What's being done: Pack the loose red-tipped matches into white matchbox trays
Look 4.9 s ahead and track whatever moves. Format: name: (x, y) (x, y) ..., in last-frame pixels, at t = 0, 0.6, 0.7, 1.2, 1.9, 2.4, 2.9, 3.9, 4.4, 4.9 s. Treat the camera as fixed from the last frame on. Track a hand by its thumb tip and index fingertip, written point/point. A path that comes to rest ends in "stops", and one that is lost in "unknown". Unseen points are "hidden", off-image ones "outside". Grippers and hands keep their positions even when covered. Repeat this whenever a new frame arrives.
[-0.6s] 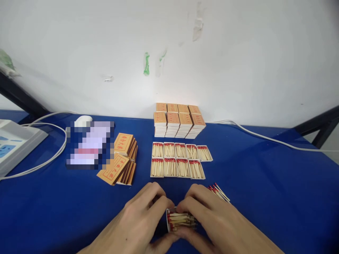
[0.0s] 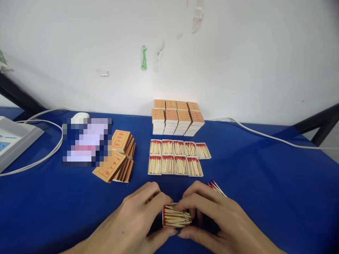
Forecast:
white matchbox tray: (176, 216) (177, 222) (177, 222) (178, 222) (173, 220) (176, 228) (178, 224) (178, 210) stops
large bunch of red-tipped matches: (177, 217) (177, 220) (177, 220) (178, 220) (173, 219) (176, 228) (178, 225) (178, 209) (181, 210) (175, 210)
small bunch of red-tipped matches: (217, 188) (217, 188) (217, 188) (217, 188) (217, 188) (217, 188) (217, 188) (216, 195) (215, 188) (177, 205)
left hand: (166, 223)/(172, 214) (172, 231)/(176, 221) (172, 231)/(175, 222) (182, 249)/(181, 207) (171, 222)/(181, 214) (168, 233)/(184, 226) (170, 225)/(183, 223) (162, 214)/(180, 210) (173, 219)/(184, 202) (165, 214)/(179, 193)
right hand: (180, 228)/(177, 218) (185, 220)/(185, 220) (184, 220)/(183, 221) (186, 214)/(177, 215) (182, 229)/(183, 221) (184, 218)/(184, 225) (189, 206)/(188, 214) (219, 194)/(216, 197) (219, 189)/(214, 195) (189, 201)/(185, 218)

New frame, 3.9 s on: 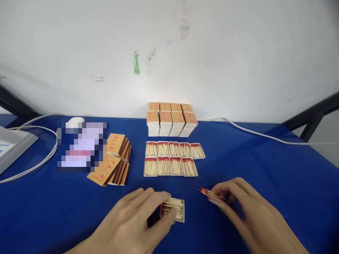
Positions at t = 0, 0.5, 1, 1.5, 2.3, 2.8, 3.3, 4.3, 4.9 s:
white matchbox tray: (173, 210) (173, 211) (172, 210) (170, 210) (173, 212) (175, 210) (178, 217) (174, 207) (174, 207)
large bunch of red-tipped matches: (173, 210) (174, 211) (170, 211) (170, 210) (173, 212) (175, 210) (177, 217) (174, 207) (174, 207)
small bunch of red-tipped matches: (210, 194) (210, 188) (172, 206) hidden hidden hidden hidden hidden hidden
left hand: (157, 216)/(175, 211) (167, 220)/(178, 202) (161, 216)/(174, 193) (166, 209)/(168, 206) (163, 212)/(172, 201) (163, 210)/(171, 201) (167, 219)/(177, 209) (165, 211)/(175, 190) (164, 208)/(174, 184)
right hand: (213, 193)/(211, 196) (213, 188)/(209, 194) (184, 202)/(181, 218) (191, 202)/(184, 206) unknown

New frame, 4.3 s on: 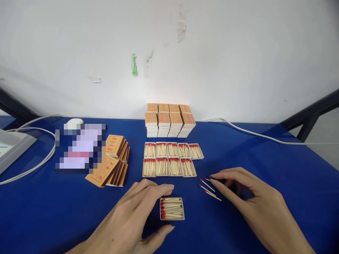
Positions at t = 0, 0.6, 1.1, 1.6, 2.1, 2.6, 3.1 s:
few red-tipped matches: (210, 190) (208, 188) (206, 189) (206, 192) (204, 195) (209, 197) (203, 200)
right hand: (213, 180)/(213, 180) (206, 183)/(208, 184) (202, 185)/(208, 193) (205, 187)/(209, 195) (204, 191)/(211, 203) (211, 195)/(214, 200) (211, 203)/(207, 207)

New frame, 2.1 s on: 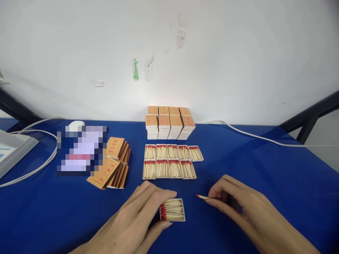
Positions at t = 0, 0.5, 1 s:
right hand: (204, 193)/(211, 205) (211, 198)/(214, 202) (211, 205)/(207, 209)

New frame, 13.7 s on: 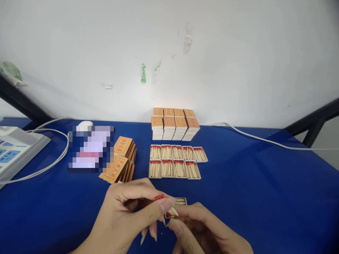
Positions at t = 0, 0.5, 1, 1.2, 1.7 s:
large bunch of red-tipped matches: (167, 206) (172, 207) (176, 208) (176, 210) (177, 211)
left hand: (177, 198)/(174, 208) (185, 220)/(179, 191) (168, 225)/(172, 199) (168, 220)/(173, 207) (171, 219)/(174, 206)

